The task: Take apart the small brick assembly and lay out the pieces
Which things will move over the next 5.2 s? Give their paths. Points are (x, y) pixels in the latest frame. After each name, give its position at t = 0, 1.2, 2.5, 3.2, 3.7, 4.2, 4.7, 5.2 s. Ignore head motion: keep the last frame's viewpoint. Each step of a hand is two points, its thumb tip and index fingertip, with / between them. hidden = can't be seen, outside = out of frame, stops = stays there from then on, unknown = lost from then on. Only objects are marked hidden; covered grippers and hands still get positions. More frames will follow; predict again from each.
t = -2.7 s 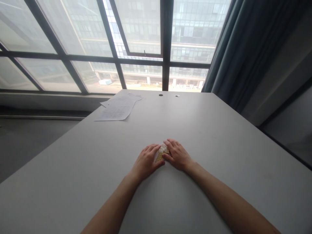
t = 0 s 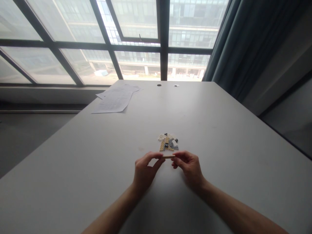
wide long tan plate: (168, 157) (169, 157) (173, 160) (166, 159) (159, 164) (156, 168) stops
left hand: (163, 159)/(163, 157) (165, 160)/(163, 157) (168, 169)/(173, 169) (161, 166)/(164, 164) (160, 169)/(160, 160) stops
right hand: (173, 159)/(173, 155) (175, 158)/(175, 153) (175, 157)/(173, 154) (173, 158)/(171, 154) (166, 171)/(161, 165) (172, 160)/(169, 152) (168, 159)/(168, 147) (161, 157)/(157, 154)

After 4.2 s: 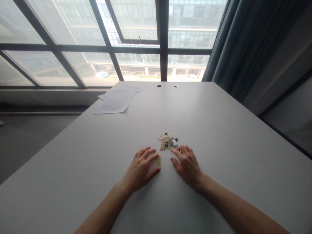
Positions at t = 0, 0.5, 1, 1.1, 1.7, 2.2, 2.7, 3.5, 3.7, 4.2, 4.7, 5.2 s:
narrow tan strip: (162, 144) (162, 144) (162, 144) (162, 144) (161, 147) (161, 156) (162, 159) (158, 159) (157, 160) (157, 158) (158, 158) (164, 157)
right hand: (172, 159)/(169, 151) (169, 158)/(168, 146) (162, 156)/(158, 153) (163, 157)/(158, 153) (159, 152)/(161, 145) (167, 151)/(161, 156) (167, 154)/(161, 163) (165, 161)/(164, 159) (164, 163)/(163, 161) (163, 161)/(162, 159) (163, 162)/(162, 159) (168, 163)/(164, 157)

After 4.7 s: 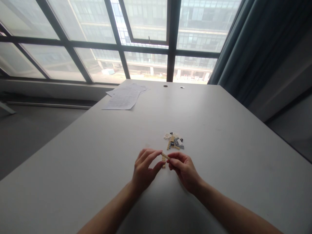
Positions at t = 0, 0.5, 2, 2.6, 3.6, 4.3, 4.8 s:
narrow tan strip: (166, 156) (170, 156) (167, 160) stops
narrow tan strip: hidden hidden hidden (169, 145) (167, 141) (172, 152) (171, 154)
left hand: (164, 161)/(162, 153) (160, 157)/(163, 151) (162, 162)/(166, 156) (163, 154)/(163, 152) (163, 142)/(162, 146) (168, 156)/(167, 155) (165, 156)/(166, 155)
right hand: (170, 160)/(169, 157) (174, 161)/(170, 155) (168, 166)/(168, 163) (176, 152)/(175, 152) (179, 151)/(176, 152) (177, 149)/(176, 149) (175, 153)/(175, 154)

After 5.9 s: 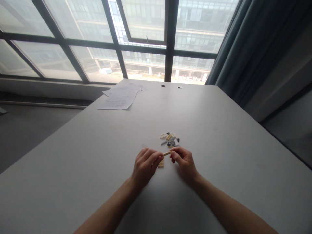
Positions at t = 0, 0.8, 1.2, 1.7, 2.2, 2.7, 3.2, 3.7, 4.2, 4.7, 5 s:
narrow tan strip: (163, 163) (163, 163) (163, 163) (163, 163) (163, 158) (163, 159) (163, 159) (158, 159) (162, 160) stops
narrow tan strip: (167, 153) (164, 157) (164, 157) (169, 159) (168, 158) (167, 158) (167, 159) stops
left hand: (162, 158)/(163, 158) (164, 163)/(166, 162) (164, 166)/(168, 164) (160, 159)/(161, 157) (163, 164)/(170, 162) (165, 166)/(171, 164) (166, 166)/(168, 166) (164, 163)/(158, 156) (164, 166)/(159, 158) (163, 165)/(162, 154) (163, 165)/(163, 155)
right hand: (172, 153)/(170, 153) (166, 162)/(164, 153) (167, 166)/(161, 155) (169, 164)/(169, 157) (169, 167)/(170, 160) (168, 168)/(170, 161) (167, 168)/(169, 161) (167, 169)/(168, 161) (168, 167)/(167, 167) stops

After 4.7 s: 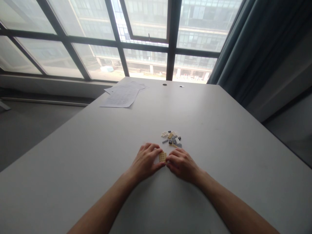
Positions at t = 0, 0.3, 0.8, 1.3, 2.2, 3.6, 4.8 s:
short tan plate: (170, 136) (170, 136) (170, 136) (170, 136) (174, 143) (169, 156) (169, 152)
left hand: (165, 163)/(164, 152) (165, 163)/(164, 153) (165, 163)/(165, 153) (163, 155)/(164, 146) (172, 145)/(174, 138) (170, 158)/(169, 150) (170, 158)/(171, 146)
right hand: (168, 163)/(167, 163) (167, 163)/(167, 164) (167, 163)/(167, 163) (176, 151)/(174, 150) (179, 144)/(175, 142) (171, 154)/(168, 158) (170, 158)/(170, 149)

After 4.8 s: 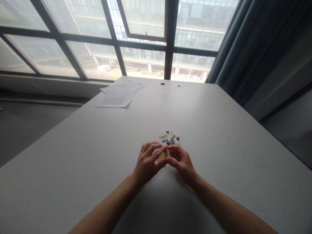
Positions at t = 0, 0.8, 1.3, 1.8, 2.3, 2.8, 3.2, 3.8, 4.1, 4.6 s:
small gray brick: (172, 140) (172, 140) (172, 140) (172, 140) (172, 140) (172, 140) (172, 140) (172, 140) (172, 139) (171, 153)
left hand: (168, 159)/(168, 147) (163, 154)/(165, 151) (163, 154)/(166, 152) (169, 161)/(170, 156) (168, 161)/(169, 155) (164, 156)/(165, 154) (164, 155)/(165, 154) (163, 155)/(164, 154) (163, 155)/(164, 155) (165, 157)/(166, 151)
right hand: (167, 159)/(168, 150) (168, 161)/(169, 153) (167, 162)/(168, 152) (166, 160)/(168, 153) (171, 155)/(171, 145) (176, 150)/(174, 150) (175, 149)/(173, 149) (175, 143)/(173, 134) (172, 144)/(170, 136) (174, 151)/(168, 151)

